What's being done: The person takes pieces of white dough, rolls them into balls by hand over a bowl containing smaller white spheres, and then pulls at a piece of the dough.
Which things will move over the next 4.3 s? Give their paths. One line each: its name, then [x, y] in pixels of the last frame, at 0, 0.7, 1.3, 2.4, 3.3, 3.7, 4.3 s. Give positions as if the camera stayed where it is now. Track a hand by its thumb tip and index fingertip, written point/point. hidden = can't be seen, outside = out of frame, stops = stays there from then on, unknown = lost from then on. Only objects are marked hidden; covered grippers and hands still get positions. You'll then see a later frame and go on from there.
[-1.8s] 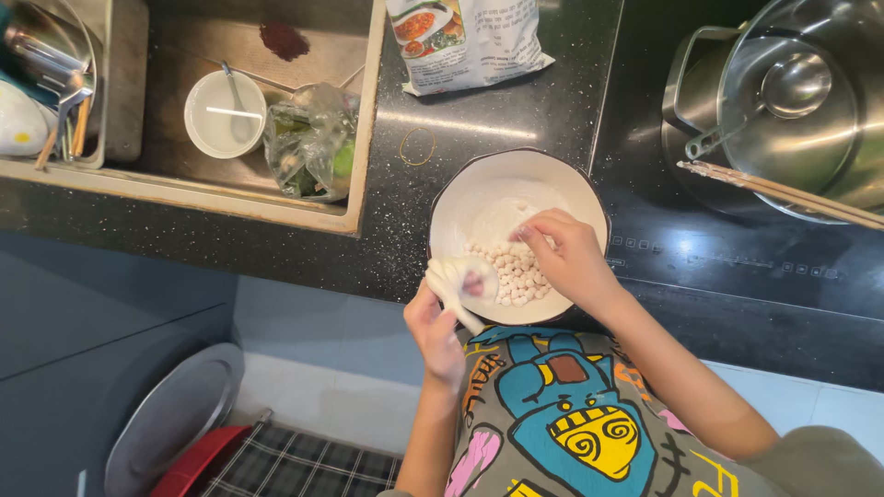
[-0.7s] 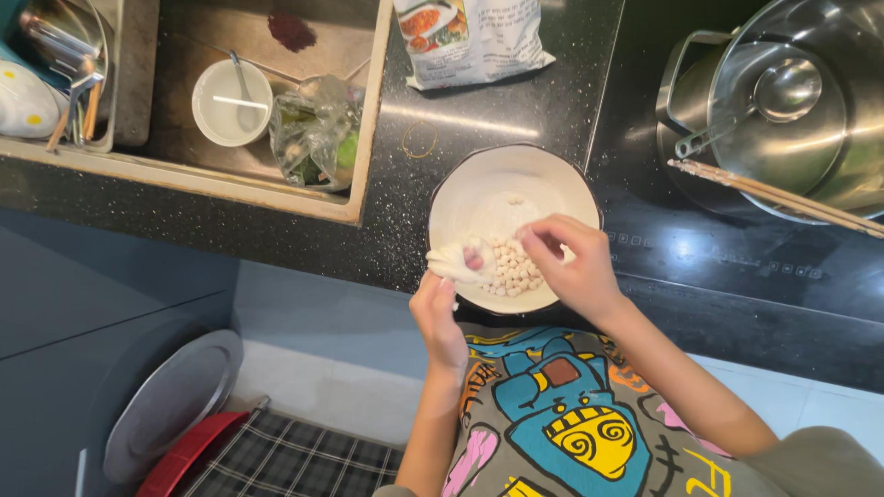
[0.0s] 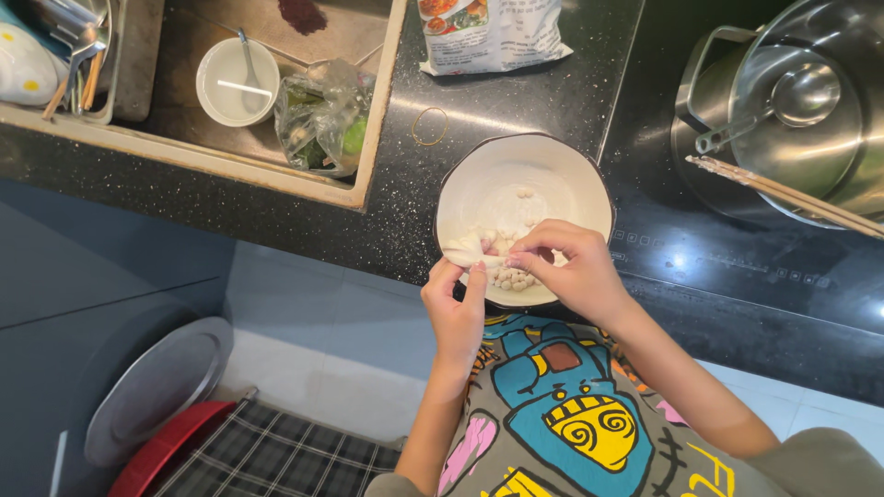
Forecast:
pile of small white dough balls: [511, 269] [511, 269] [511, 269] [511, 269] [517, 248] [526, 253] [522, 245]
left hand: [482, 264]/[485, 250] [478, 263]/[478, 250] [461, 251]/[469, 231] [434, 282]/[475, 236] [428, 278]/[464, 259] [437, 277]/[464, 261] [438, 275]/[474, 251]
right hand: [518, 261]/[519, 257] [529, 259]/[528, 253] [540, 233]/[544, 225] [509, 234]/[507, 200] [505, 211]/[512, 204] [546, 231]/[539, 220] [527, 231]/[515, 212]

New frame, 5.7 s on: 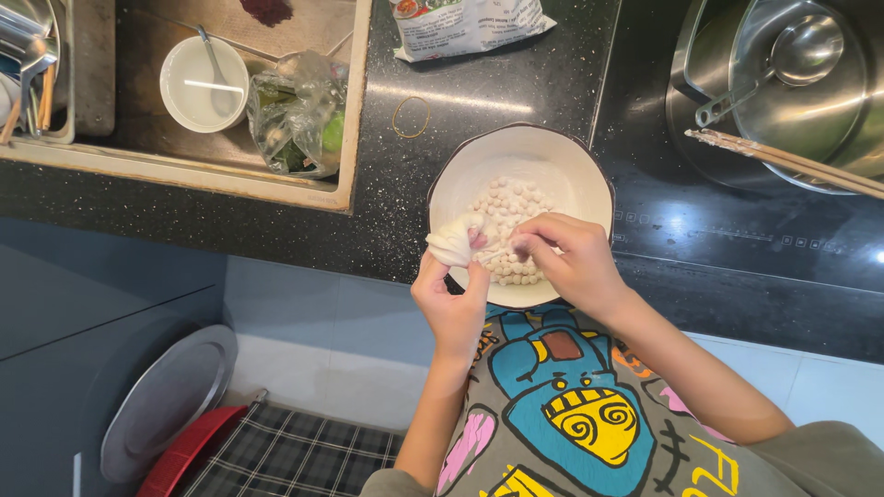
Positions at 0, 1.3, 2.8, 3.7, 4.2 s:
white dough lump: [453, 242] [453, 243] [468, 231] stops
right hand: [523, 241]/[517, 240] [530, 239]/[530, 237] [522, 233]/[526, 215] [517, 243]/[512, 221] [521, 241]/[522, 229]

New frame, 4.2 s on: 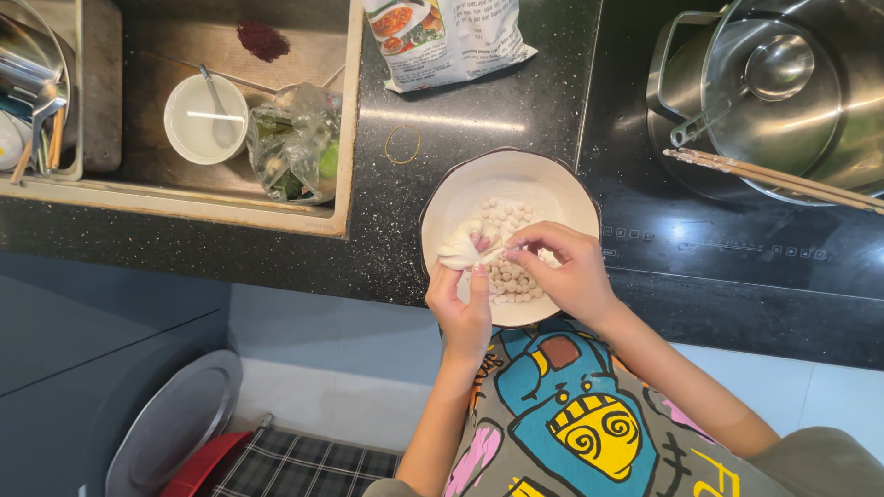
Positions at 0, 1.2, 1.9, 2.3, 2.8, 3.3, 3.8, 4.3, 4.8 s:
left hand: [479, 266]/[478, 239] [493, 262]/[477, 239] [474, 282]/[460, 244] [462, 303]/[462, 248] [455, 296]/[469, 240] [484, 277]/[488, 245] [484, 266]/[483, 238] [489, 269]/[483, 241] [487, 263]/[474, 241]
right hand: [513, 257]/[514, 245] [524, 257]/[524, 247] [540, 239]/[537, 228] [522, 245]/[524, 244] [519, 243]/[513, 223] [508, 254]/[502, 240] [518, 248]/[514, 243] [521, 242]/[511, 228] [526, 249]/[526, 237]

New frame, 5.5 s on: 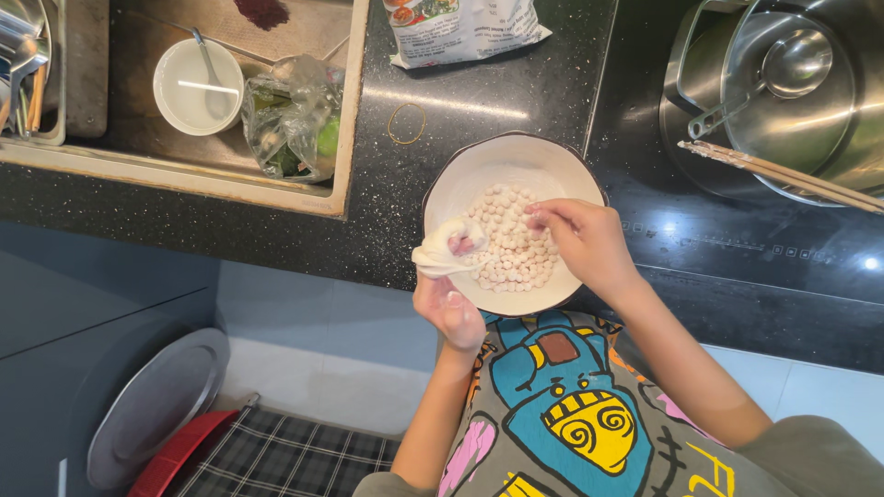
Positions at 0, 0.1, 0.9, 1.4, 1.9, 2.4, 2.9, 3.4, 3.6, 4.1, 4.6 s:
white dough lump: [445, 250] [445, 249] [470, 272] [461, 232] [471, 231] [465, 231] [424, 237] [441, 237] [441, 237] [445, 239] [462, 240]
left hand: [453, 289]/[455, 240] [453, 293]/[455, 240] [428, 305]/[475, 278] [444, 297]/[475, 227] [477, 293]/[493, 229] [473, 284]/[487, 229] [440, 295]/[431, 224] [468, 294]/[448, 224] [461, 289]/[448, 224] [465, 290]/[453, 229] [495, 307]/[477, 227]
right hand: [540, 216]/[534, 210] [537, 224]/[534, 224] [517, 247]/[533, 237] [504, 271]/[513, 244] [508, 246]/[502, 235] [525, 236]/[520, 226] [543, 211]/[536, 219] [535, 227]/[540, 237] [544, 215]/[537, 205] [537, 226]/[550, 221] [517, 265]/[509, 235]

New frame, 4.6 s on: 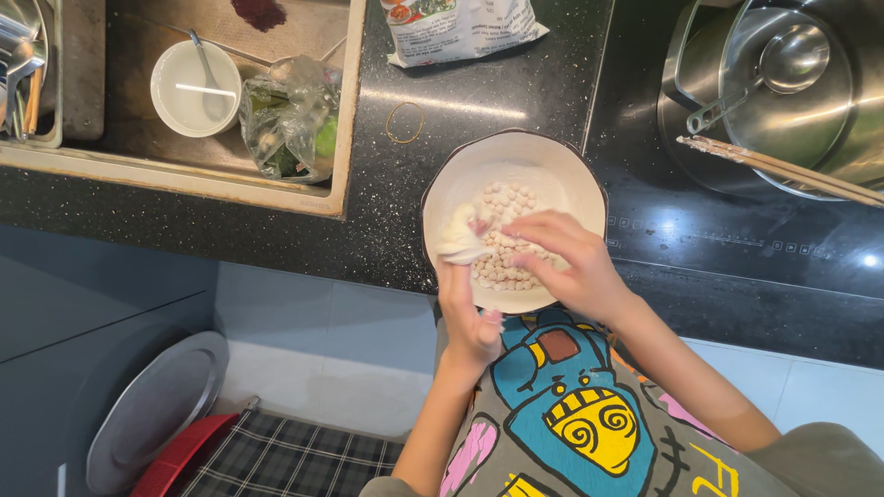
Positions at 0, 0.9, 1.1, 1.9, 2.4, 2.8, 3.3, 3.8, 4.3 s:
white dough lump: [461, 237] [476, 231] [464, 229] [445, 230] [444, 230] [452, 227] [448, 230] [452, 227] [458, 231]
pile of small white dough balls: [506, 236] [506, 236] [506, 236] [506, 236] [501, 236] [497, 244] [498, 238] [490, 248] [504, 236]
left hand: [495, 304]/[477, 225] [501, 294]/[498, 226] [485, 292]/[479, 223] [470, 290]/[458, 225] [466, 284]/[458, 226] [480, 280]/[459, 219] [478, 278]/[457, 220] [478, 277]/[461, 221] [457, 295]/[470, 225]
right hand: [517, 263]/[509, 233] [535, 236]/[532, 225] [551, 220]/[544, 215] [538, 223]/[530, 217] [522, 261]/[510, 240] [488, 282]/[480, 253] [502, 248]/[508, 218] [490, 265]/[478, 249] [528, 245]/[518, 225]

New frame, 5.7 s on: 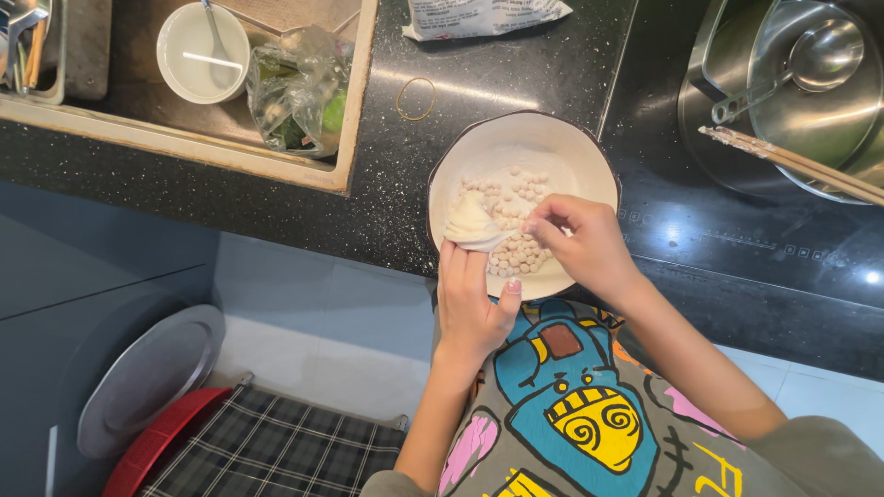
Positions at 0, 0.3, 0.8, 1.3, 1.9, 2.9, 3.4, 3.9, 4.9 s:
white dough lump: [471, 224] [472, 227] [470, 227] [453, 229] [465, 227] [480, 224] [475, 223] stops
left hand: [522, 279]/[496, 230] [522, 279]/[494, 231] [521, 280]/[493, 231] [503, 283]/[468, 226] [519, 287]/[484, 227] [536, 285]/[500, 229] [532, 281]/[498, 227] stops
right hand: [530, 227]/[533, 227] [530, 232]/[527, 218] [529, 233]/[531, 224] [541, 221]/[542, 206] [522, 243]/[521, 218] [533, 233]/[527, 220] [518, 238]/[516, 224] [516, 240]/[535, 233] [542, 217]/[534, 209]

